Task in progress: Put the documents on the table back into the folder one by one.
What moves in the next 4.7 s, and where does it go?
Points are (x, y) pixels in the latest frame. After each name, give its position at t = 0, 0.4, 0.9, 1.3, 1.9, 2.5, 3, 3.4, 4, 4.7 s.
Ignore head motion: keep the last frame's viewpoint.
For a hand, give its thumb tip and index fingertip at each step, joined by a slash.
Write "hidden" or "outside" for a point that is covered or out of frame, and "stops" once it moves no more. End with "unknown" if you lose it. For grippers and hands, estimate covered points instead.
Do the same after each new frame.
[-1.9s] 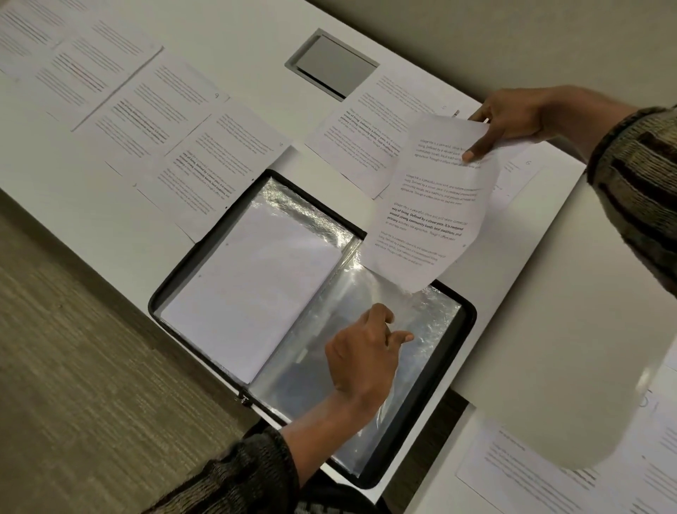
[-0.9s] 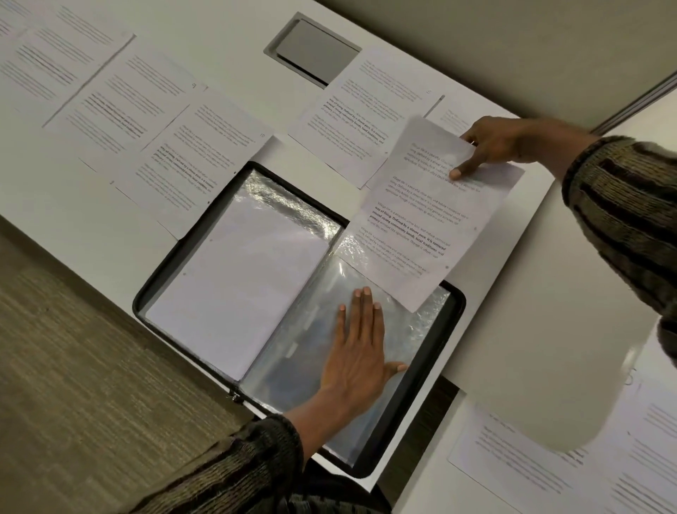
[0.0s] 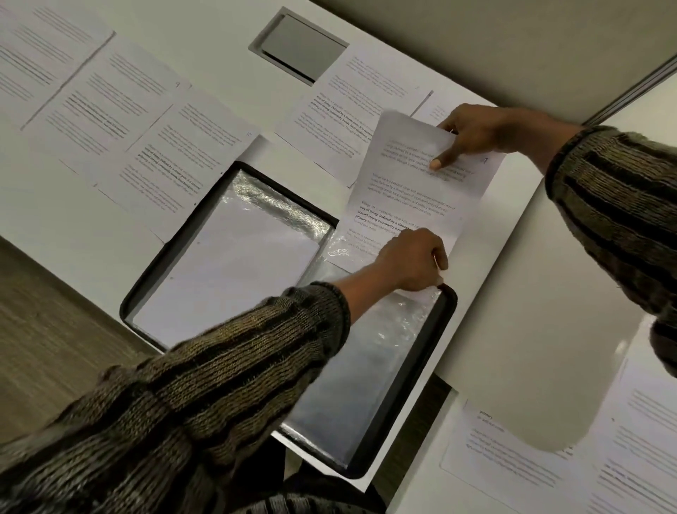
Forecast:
printed paper sheet: (410, 203) (411, 218) (395, 251) (388, 268) (372, 288) (363, 311) (361, 312) (356, 328) (347, 343) (345, 346)
left hand: (435, 281)/(440, 271) (393, 290)/(375, 260) (330, 372)/(301, 311) (317, 407)/(286, 340) (313, 418)/(278, 346) (308, 420)/(276, 345) (296, 423)/(271, 348) (290, 427)/(268, 348) (281, 431)/(267, 350) (279, 399)/(275, 342)
right hand: (432, 171)/(430, 159) (432, 182)/(432, 172) (416, 218)/(418, 207) (397, 216)/(403, 212) (377, 228)/(383, 226) (347, 253)/(367, 231) (347, 250)/(363, 226) (343, 263)/(358, 225) (340, 270)/(364, 224) (367, 276)/(389, 274)

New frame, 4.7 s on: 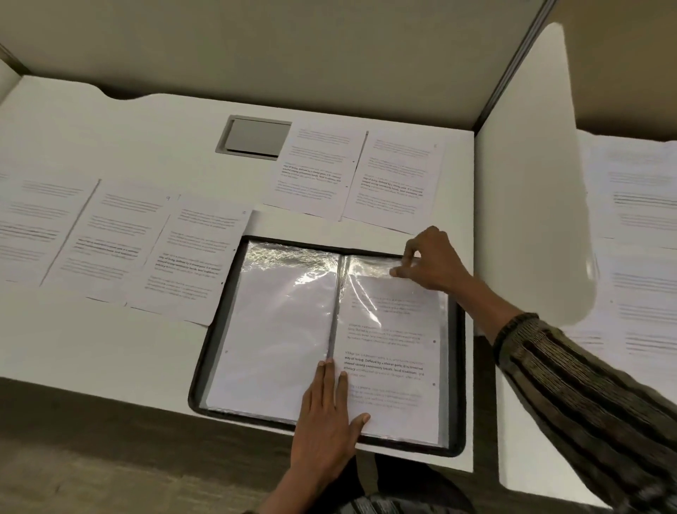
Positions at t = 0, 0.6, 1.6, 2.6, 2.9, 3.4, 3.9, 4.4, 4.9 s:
printed paper sheet: (389, 355) (388, 357) (289, 338) stops
printed paper sheet: (315, 170) (315, 170) (315, 170) (315, 170) (315, 170) (315, 170) (315, 170) (316, 167) (297, 136)
left hand: (367, 409)/(341, 363) (357, 403)/(346, 369) (239, 346)/(229, 339) (277, 371)/(254, 323) (284, 355)/(261, 322) (295, 243)/(274, 251) (281, 168)/(262, 176) (291, 169)/(274, 174) (279, 145)/(279, 142)
right hand: (390, 276)/(405, 267) (417, 325)/(434, 310) (275, 358)/(271, 341) (302, 386)/(298, 327) (320, 344)/(321, 319) (324, 235)/(336, 212) (314, 220)/(327, 185) (321, 225)/(330, 191) (340, 180)/(359, 182)

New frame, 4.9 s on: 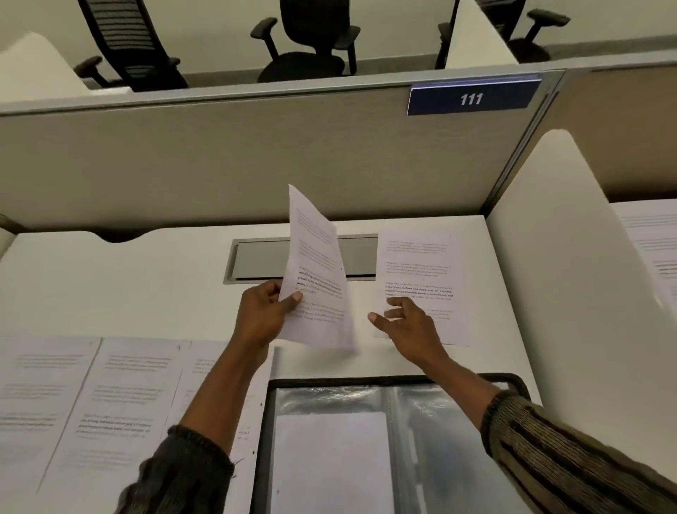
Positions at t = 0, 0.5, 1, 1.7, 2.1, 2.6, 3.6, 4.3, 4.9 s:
printed paper sheet: (315, 273) (381, 421) (435, 454) (431, 453) (432, 382) (456, 297) (464, 275) (445, 296) (422, 311)
left hand: (300, 294)/(299, 288) (366, 450)/(367, 419) (391, 483)/(382, 481) (376, 479)/(374, 475) (379, 431)/(374, 432) (510, 426)/(470, 414) (488, 425)/(493, 437) (515, 432)/(503, 450) (518, 441)/(500, 456)
right hand: (371, 314)/(387, 305) (417, 421)/(403, 412) (486, 487)/(478, 449) (465, 406)/(452, 373) (447, 351)/(443, 323) (470, 278)/(483, 257) (484, 255)/(483, 240) (462, 263)/(450, 252) (435, 281)/(423, 267)

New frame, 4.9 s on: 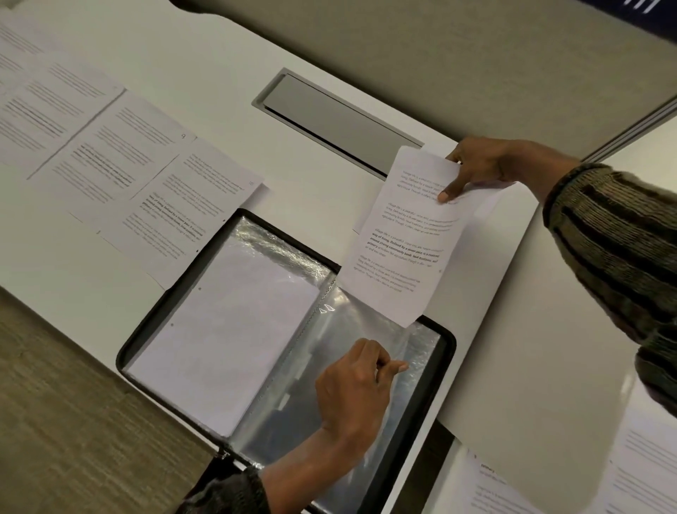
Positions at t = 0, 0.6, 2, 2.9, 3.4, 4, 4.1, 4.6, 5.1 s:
printed paper sheet: (413, 235) (415, 247) (398, 268) (389, 299) (371, 342) (367, 352) (361, 360) (349, 372) (343, 386)
left hand: (408, 365)/(385, 367) (414, 356)/(390, 356) (435, 349)/(421, 317) (348, 364)/(321, 316) (313, 428)/(291, 361) (289, 463)/(273, 386) (289, 466)/(271, 387) (287, 470)/(271, 387) (285, 472)/(271, 389)
right hand: (442, 206)/(442, 190) (435, 215)/(438, 199) (415, 244)/(422, 231) (406, 266)/(412, 251) (384, 309)/(394, 293) (366, 282)/(370, 282) (360, 289)/(364, 289) (357, 314)/(366, 297) (358, 324)/(359, 310)

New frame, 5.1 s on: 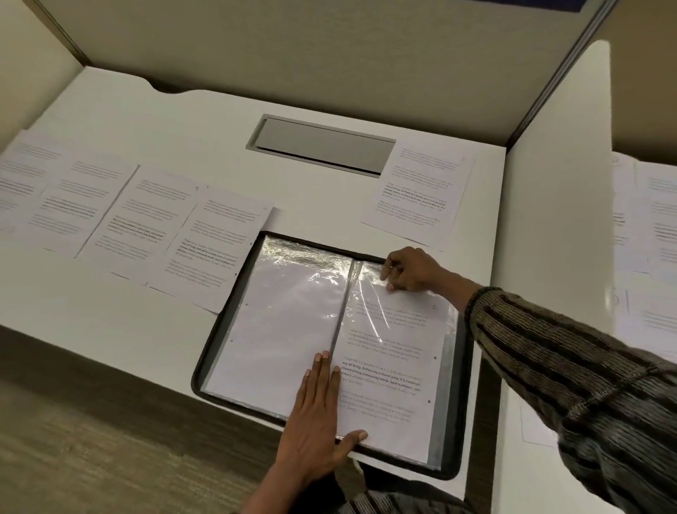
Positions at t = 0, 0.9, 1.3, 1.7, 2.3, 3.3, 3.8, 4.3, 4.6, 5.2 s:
printed paper sheet: (390, 369) (385, 369) (383, 369) (376, 365) (292, 333) (299, 341) stops
left hand: (369, 428)/(335, 364) (363, 412)/(335, 362) (361, 410)/(336, 361) (363, 373)/(344, 362) (251, 333)/(240, 347) (245, 326)/(233, 320) (337, 246)/(316, 257) (389, 200)/(362, 196) (391, 194)/(370, 196) (384, 207)/(375, 201)
right hand: (389, 294)/(387, 281) (401, 300)/(413, 275) (417, 343)/(461, 306) (393, 366)/(389, 349) (263, 380)/(274, 334) (285, 342)/(298, 321) (385, 258)/(404, 243) (410, 236)/(430, 218) (411, 240)/(428, 224) (423, 234)/(432, 228)

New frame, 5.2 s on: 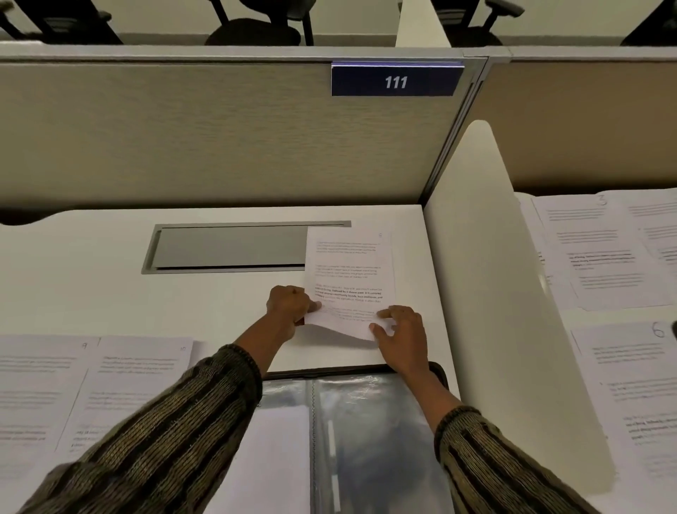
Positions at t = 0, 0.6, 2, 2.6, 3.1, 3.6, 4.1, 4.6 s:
printed paper sheet: (350, 281) (332, 357) (361, 380) (385, 288) (379, 273) (381, 265) (383, 279) (355, 301)
left hand: (322, 308)/(311, 301) (281, 412)/(275, 391) (314, 450)/(302, 466) (436, 410)/(391, 390) (422, 416)/(411, 413) (390, 434)/(395, 440) (419, 426)/(409, 447) (424, 425)/(411, 445)
right hand: (372, 327)/(379, 317) (366, 401)/(372, 381) (375, 339)/(372, 315) (410, 261)/(424, 239) (410, 246)/(419, 226) (413, 233)/(405, 221) (403, 239)/(392, 232) (366, 256)/(352, 249)

